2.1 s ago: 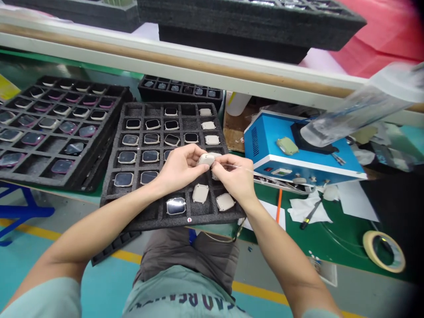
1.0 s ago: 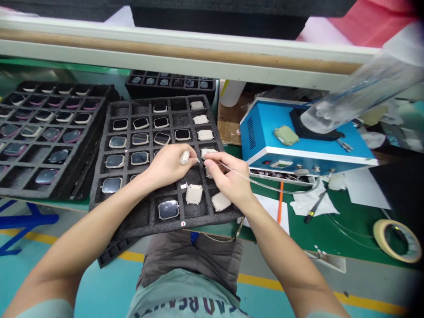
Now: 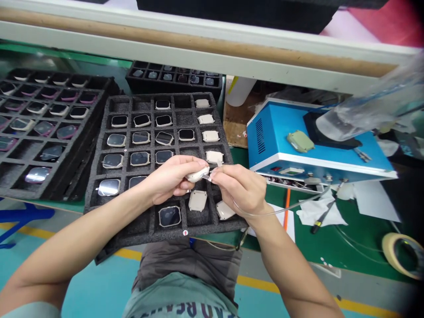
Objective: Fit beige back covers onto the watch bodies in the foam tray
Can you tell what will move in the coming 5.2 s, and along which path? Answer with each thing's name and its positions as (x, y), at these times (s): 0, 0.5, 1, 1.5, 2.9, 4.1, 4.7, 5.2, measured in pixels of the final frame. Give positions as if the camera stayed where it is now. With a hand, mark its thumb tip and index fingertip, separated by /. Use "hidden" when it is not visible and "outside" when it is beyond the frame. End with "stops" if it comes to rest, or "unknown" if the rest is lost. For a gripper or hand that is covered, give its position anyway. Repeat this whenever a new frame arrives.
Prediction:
beige-backed smartwatch body: (198, 174) (198, 175) (204, 170) (201, 161) (210, 158) stops
clear air tube with nozzle: (237, 205) (238, 206) (242, 173) (257, 165) (250, 170) (256, 170) (259, 170) (259, 170)
left hand: (211, 164)/(207, 173) (212, 164)/(205, 168) (210, 169)/(212, 164) (221, 167)/(210, 153) (218, 170)/(217, 148) (217, 165)/(211, 145) stops
right hand: (218, 178)/(206, 182) (212, 179)/(203, 181) (205, 178)/(215, 166) (234, 160)/(238, 147) (229, 166)/(227, 162) (230, 161)/(225, 158) stops

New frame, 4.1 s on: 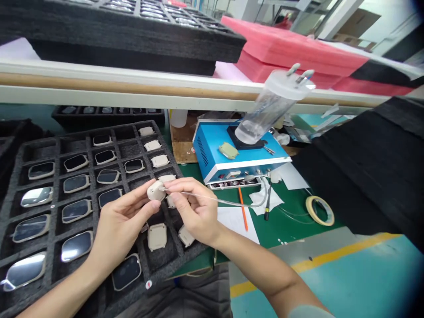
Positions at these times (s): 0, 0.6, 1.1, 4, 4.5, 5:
large white paper sheet: (381, 57) (381, 57) (381, 57) outside outside outside
left hand: (163, 200)/(157, 179) (163, 200)/(157, 179) (163, 200)/(156, 179) (418, 16)/(409, 9) unknown

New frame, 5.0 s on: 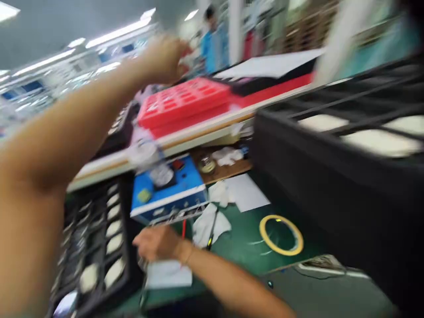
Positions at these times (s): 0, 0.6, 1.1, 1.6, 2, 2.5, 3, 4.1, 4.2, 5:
beige-backed smartwatch body: (89, 278) (92, 296) outside (92, 260) (91, 255) (92, 257) (77, 266) (85, 270) (84, 271) (82, 268)
left hand: (185, 72)/(183, 62) (95, 295)/(97, 289) outside/(38, 313) (88, 256)/(97, 250) (86, 253)/(93, 246) (87, 254)/(92, 251) (70, 269)/(81, 261) (73, 269)/(90, 260) (72, 271)/(88, 264) (89, 272)/(92, 260)
right hand: (133, 254)/(138, 253) (132, 238)/(139, 228) (99, 282)/(101, 284) (89, 267)/(95, 268) (119, 260)/(119, 264) (121, 265)/(119, 270) (81, 265)/(86, 265) (74, 276)/(96, 257) (71, 278)/(97, 255) (132, 280)/(145, 271)

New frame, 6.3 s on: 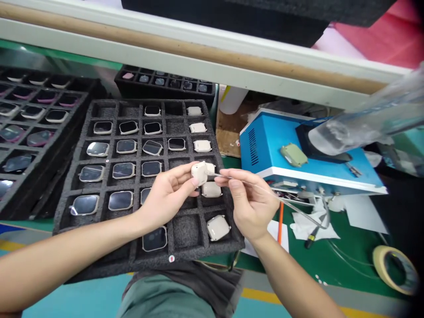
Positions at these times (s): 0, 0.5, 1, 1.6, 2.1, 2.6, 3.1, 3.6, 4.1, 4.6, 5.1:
beige-backed smartwatch body: (199, 174) (203, 176) (204, 177) (203, 177) (205, 174) (204, 174) (204, 174) (206, 174) (198, 183) (201, 182) (202, 177)
clear air tube with nozzle: (248, 185) (249, 185) (247, 186) (246, 186) (252, 186) (253, 187) (257, 189) (259, 189) (246, 194) (253, 195) (258, 193)
left hand: (207, 179)/(205, 163) (211, 185)/(212, 167) (211, 185)/(214, 168) (211, 185)/(213, 167) (212, 182)/(210, 165) (214, 181)/(208, 164) (215, 181)/(208, 164) (215, 181)/(208, 164) (212, 192)/(207, 172) (211, 191)/(211, 172) (214, 185)/(208, 168)
right hand: (231, 181)/(227, 175) (228, 181)/(222, 177) (228, 181)/(222, 178) (227, 183)/(220, 179) (227, 180)/(220, 176) (227, 179)/(221, 174) (229, 177)/(222, 173) (230, 176)/(222, 173) (221, 186)/(212, 185) (221, 185)/(214, 183) (225, 180)/(217, 178)

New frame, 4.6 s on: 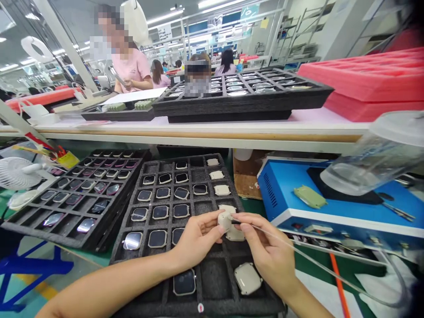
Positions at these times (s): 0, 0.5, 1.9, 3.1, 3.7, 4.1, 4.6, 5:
beige-backed smartwatch body: (225, 221) (225, 216) (228, 214) (218, 276) stops
beige-backed smartwatch body: (201, 189) (201, 189) (201, 189) (216, 198) (228, 213) stops
clear air tube with nozzle: (273, 235) (277, 232) (283, 231) (288, 234) (280, 232) (274, 229) stops
left hand: (233, 228)/(233, 212) (234, 223)/(231, 209) (236, 223)/(229, 207) (214, 197)/(218, 193) (230, 216)/(225, 206) stops
right hand: (242, 224)/(235, 221) (244, 219)/(236, 217) (246, 217)/(238, 214) (256, 219)/(249, 217) (254, 222)/(247, 218) stops

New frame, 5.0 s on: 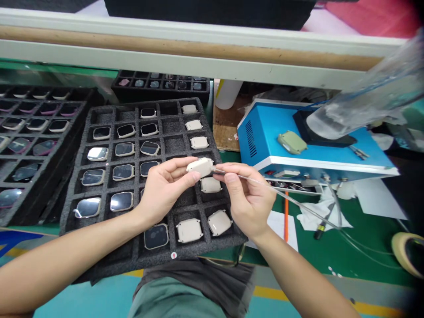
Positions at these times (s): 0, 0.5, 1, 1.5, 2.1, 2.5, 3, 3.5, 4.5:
beige-backed smartwatch body: (201, 168) (204, 165) (206, 163) (208, 163) (208, 162) (208, 162) (203, 165) (206, 164) (183, 208)
clear air tube with nozzle: (250, 180) (254, 179) (260, 180) (261, 180) (261, 181) (261, 181) (256, 180) (259, 181) (258, 192)
left hand: (205, 174)/(200, 160) (205, 172)/(199, 158) (206, 170)/(197, 156) (206, 171)/(198, 157) (206, 171)/(197, 157) (206, 171)/(198, 158) (205, 172)/(199, 159) (205, 171)/(199, 158) (183, 198)/(186, 190)

